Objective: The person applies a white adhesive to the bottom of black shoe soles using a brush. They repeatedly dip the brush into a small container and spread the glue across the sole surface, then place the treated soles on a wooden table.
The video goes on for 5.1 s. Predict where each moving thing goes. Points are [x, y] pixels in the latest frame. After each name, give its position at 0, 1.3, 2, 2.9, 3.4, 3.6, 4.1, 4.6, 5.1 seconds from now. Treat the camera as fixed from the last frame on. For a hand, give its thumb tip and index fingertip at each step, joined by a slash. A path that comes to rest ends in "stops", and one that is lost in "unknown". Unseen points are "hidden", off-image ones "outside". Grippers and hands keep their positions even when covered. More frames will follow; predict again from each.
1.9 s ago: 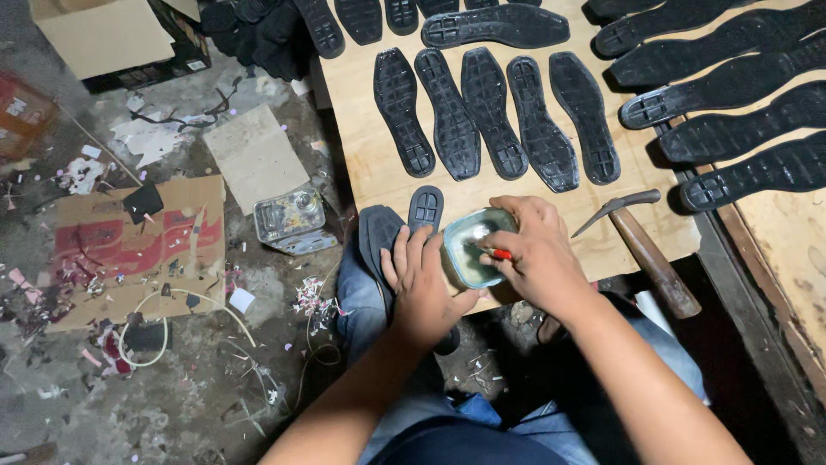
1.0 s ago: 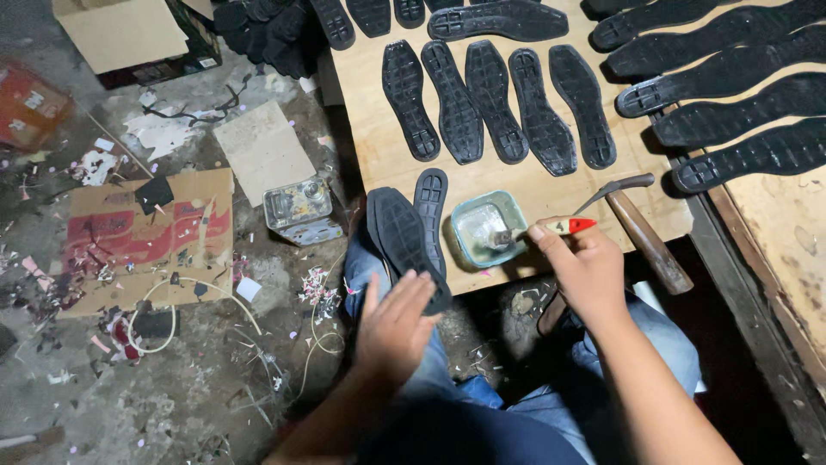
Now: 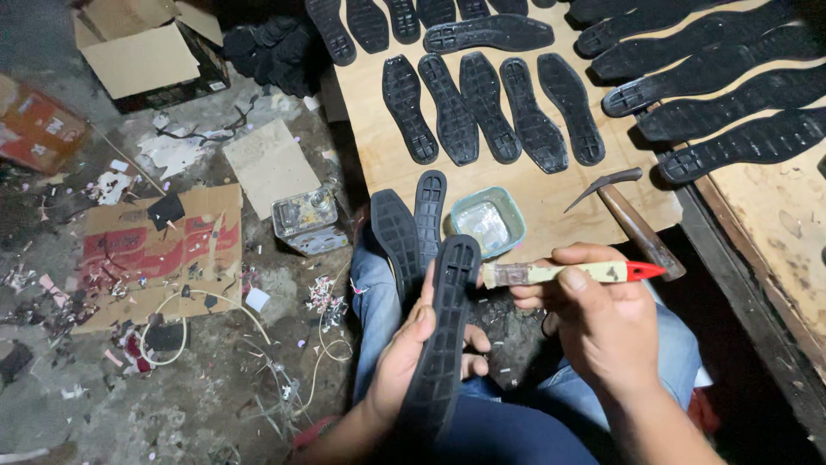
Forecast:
brush with red-tipped cream handle: [570, 273] [570, 284] [565, 312] [485, 223] [495, 220] [510, 218] [559, 214] [581, 268] [575, 304]
black shoe sole: [441, 342] [454, 342] [429, 344] [422, 322] [405, 316] [387, 318] [410, 311] [409, 325] [423, 339]
small light-blue glue container: [487, 222] [487, 222] [487, 222] [480, 222] [484, 218] [494, 222] [510, 232] stops
left hand: [421, 310]/[444, 269] [450, 354]/[462, 272] [411, 340]/[443, 269] [418, 287]/[446, 249] [391, 282]/[423, 261] [372, 286]/[405, 260] [399, 291]/[420, 248] [378, 322]/[438, 260] [386, 347]/[452, 265]
right hand: [574, 274]/[562, 254] [545, 283]/[556, 267] [541, 314]/[542, 297] [467, 227]/[461, 202] [482, 222]/[479, 203] [491, 218]/[496, 201] [545, 186]/[544, 184] [583, 270]/[577, 258] [565, 315]/[569, 297]

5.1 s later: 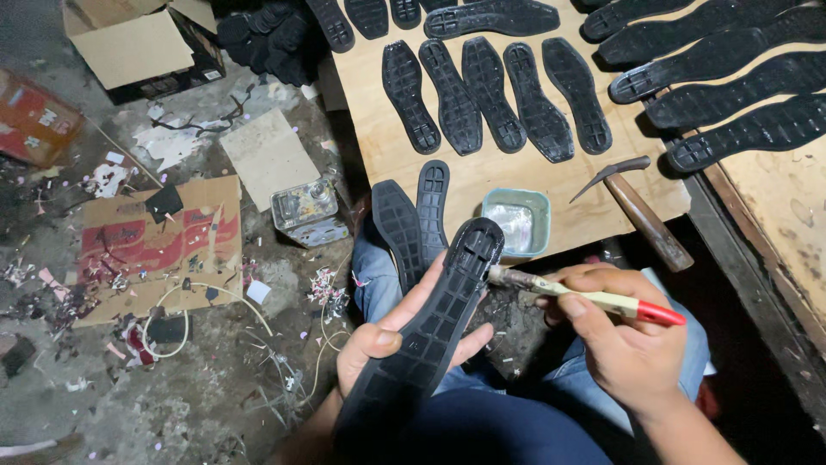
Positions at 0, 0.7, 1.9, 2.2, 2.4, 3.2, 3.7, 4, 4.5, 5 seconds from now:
brush with red-tipped cream handle: [583, 297] [589, 301] [576, 281] [544, 317] [520, 357] [522, 218] [529, 219] [548, 240] [573, 298] [572, 315]
black shoe sole: [427, 333] [435, 334] [441, 336] [433, 314] [429, 299] [406, 299] [402, 291] [401, 284] [438, 282] [447, 279]
left hand: [391, 343]/[457, 258] [399, 346]/[462, 263] [410, 345]/[466, 273] [404, 312]/[458, 240] [398, 297]/[451, 228] [372, 295]/[418, 236] [364, 301]/[413, 235] [363, 295]/[415, 224] [392, 292]/[456, 226] [403, 297]/[465, 222]
right hand: [572, 309]/[577, 290] [572, 308]/[579, 287] [562, 291]/[566, 274] [530, 332]/[529, 311] [514, 374]/[510, 350] [508, 224]/[511, 209] [510, 223]/[513, 209] [535, 252]/[537, 239] [576, 314]/[561, 294] [554, 324]/[548, 303]

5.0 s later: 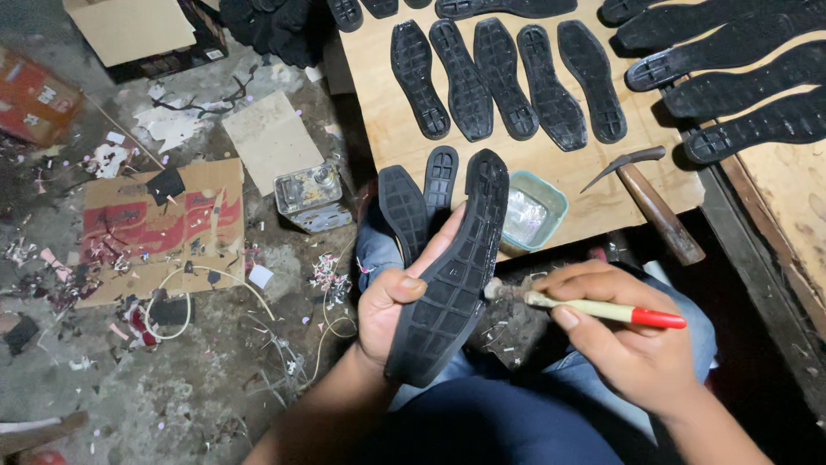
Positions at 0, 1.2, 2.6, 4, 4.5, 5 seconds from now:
brush with red-tipped cream handle: [583, 306] [556, 353] [551, 343] [532, 330] [538, 210] [531, 210]
black shoe sole: [457, 267] [475, 215] [522, 238] [503, 248] [418, 254] [387, 261]
left hand: [412, 285]/[476, 209] [428, 253]/[471, 157] [469, 242]/[521, 187] [431, 217]/[507, 190] [349, 236]/[420, 200] [325, 258]/[391, 208]
right hand: [564, 315]/[559, 294] [539, 361]/[538, 333] [534, 351]/[537, 322] [520, 345]/[515, 315] [527, 218]/[525, 199] [519, 220]/[520, 207]

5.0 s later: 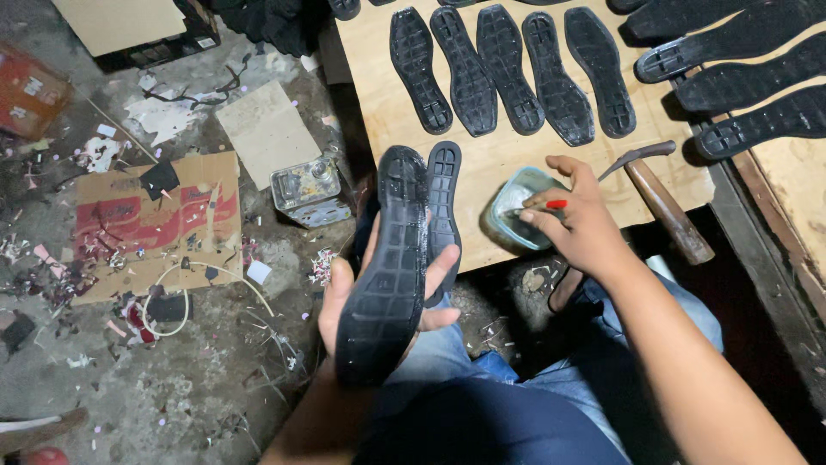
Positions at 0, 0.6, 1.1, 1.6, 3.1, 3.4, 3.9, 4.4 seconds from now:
brush with red-tipped cream handle: [537, 208] [616, 251] [579, 269] [542, 357] [547, 326] [570, 280] [499, 366] [522, 332]
black shoe sole: [390, 265] [424, 284] [482, 303] [472, 279] [459, 299] [452, 319] [456, 281] [476, 253]
left hand: [325, 263]/[393, 210] [346, 282]/[431, 212] [432, 332]/[486, 223] [412, 280]/[459, 213] [384, 286]/[470, 244] [389, 297]/[471, 261] [384, 242]/[469, 216] [402, 210]/[483, 182]
right hand: [524, 219]/[525, 205] [615, 243]/[598, 244] [559, 270]/[567, 255] [508, 352]/[524, 334] [526, 341]/[535, 313] [548, 287]/[559, 269] [477, 384]/[482, 356] [491, 345]/[499, 318]

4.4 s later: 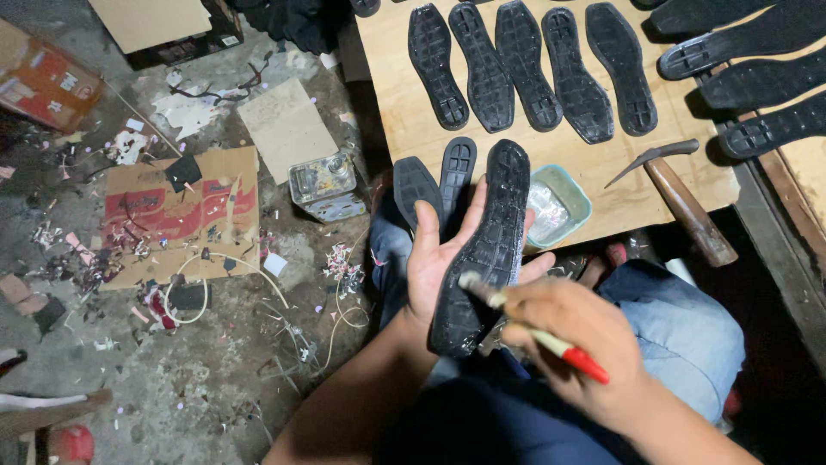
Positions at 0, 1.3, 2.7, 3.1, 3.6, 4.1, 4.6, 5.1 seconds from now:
brush with red-tipped cream handle: [532, 327] [560, 294] [546, 211] [570, 206] [610, 293] [568, 332] [549, 381] [567, 373]
black shoe sole: [488, 248] [462, 292] [421, 285] [419, 268] [465, 256] [483, 248] [491, 207] [514, 211]
small light-blue glue container: [554, 205] [554, 205] [537, 211] [538, 208] [557, 205] stops
left hand: [415, 204]/[497, 178] [400, 270]/[481, 231] [354, 264]/[438, 250] [364, 252]/[436, 224] [415, 231]/[482, 200] [405, 221]/[493, 187] [402, 197]/[494, 153] [427, 187]/[522, 154]
right hand: [500, 339]/[508, 312] [539, 301]/[544, 286] [532, 224]/[538, 211] [559, 219]/[564, 202] [594, 304]/[591, 282] [547, 342]/[547, 324] [520, 386]/[531, 360] [535, 373]/[546, 345]

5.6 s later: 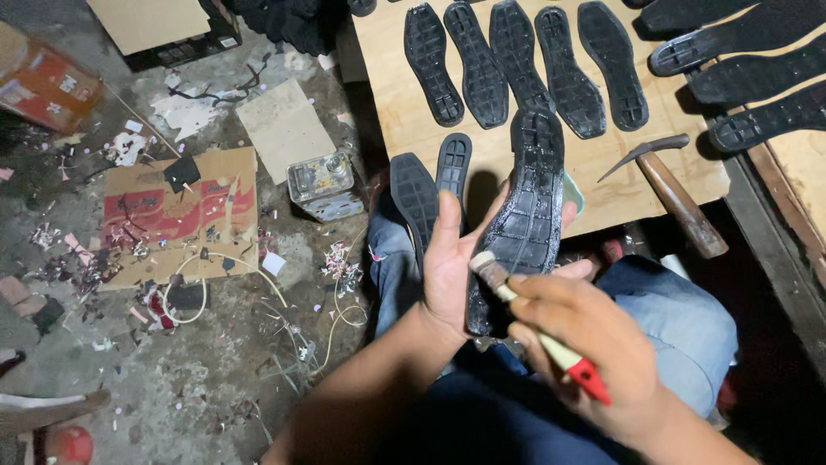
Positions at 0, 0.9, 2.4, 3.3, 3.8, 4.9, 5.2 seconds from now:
brush with red-tipped cream handle: [539, 329] [601, 267] [630, 269] [630, 310] [617, 301] [533, 201] [550, 201]
black shoe sole: [524, 220] [499, 253] [460, 305] [384, 76] [388, 74] stops
small light-blue glue container: [572, 196] [572, 196] [572, 196] [572, 196] [572, 196] [533, 194] [537, 197]
left hand: [436, 190]/[536, 169] [409, 220]/[517, 199] [378, 253]/[490, 242] [360, 15]/[384, 25] [377, 30]/[378, 32] [533, 243]/[492, 179] [522, 268]/[476, 190]
right hand: [521, 334]/[527, 311] [580, 269]/[593, 249] [607, 271]/[609, 253] [617, 306]/[612, 291] [610, 301]/[612, 286] [529, 210]/[531, 194] [544, 212]/[548, 193]

